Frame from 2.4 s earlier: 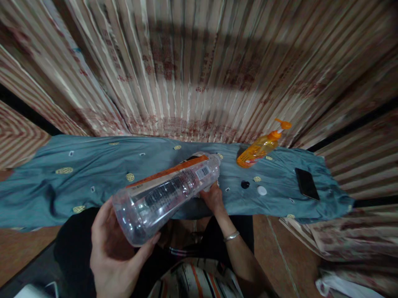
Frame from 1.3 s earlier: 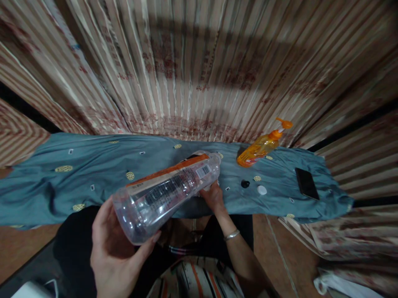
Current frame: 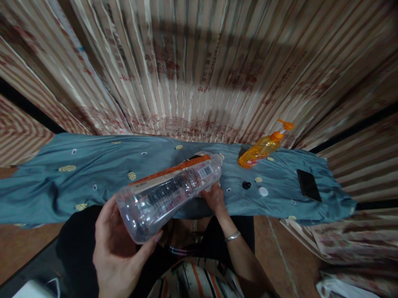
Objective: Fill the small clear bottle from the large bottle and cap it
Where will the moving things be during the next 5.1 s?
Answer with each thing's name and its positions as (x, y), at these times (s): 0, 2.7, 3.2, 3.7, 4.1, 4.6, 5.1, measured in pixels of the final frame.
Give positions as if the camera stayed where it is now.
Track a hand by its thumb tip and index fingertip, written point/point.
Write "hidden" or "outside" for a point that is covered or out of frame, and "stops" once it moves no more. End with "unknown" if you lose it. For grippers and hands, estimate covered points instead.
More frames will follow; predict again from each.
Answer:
left hand: (160, 224)/(120, 193) (157, 219)/(118, 190) (157, 217)/(119, 189) stops

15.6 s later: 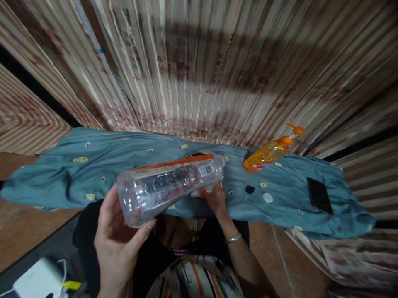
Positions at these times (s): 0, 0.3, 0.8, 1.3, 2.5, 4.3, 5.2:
large clear bottle with orange label: (169, 185) (169, 185) (169, 185) (170, 185) (155, 188) (150, 181) (152, 181)
left hand: (157, 215)/(118, 185) (158, 214)/(119, 185) (158, 214)/(118, 185) (157, 214)/(120, 184) (154, 213)/(119, 187) (147, 208)/(105, 179) (149, 208)/(107, 180)

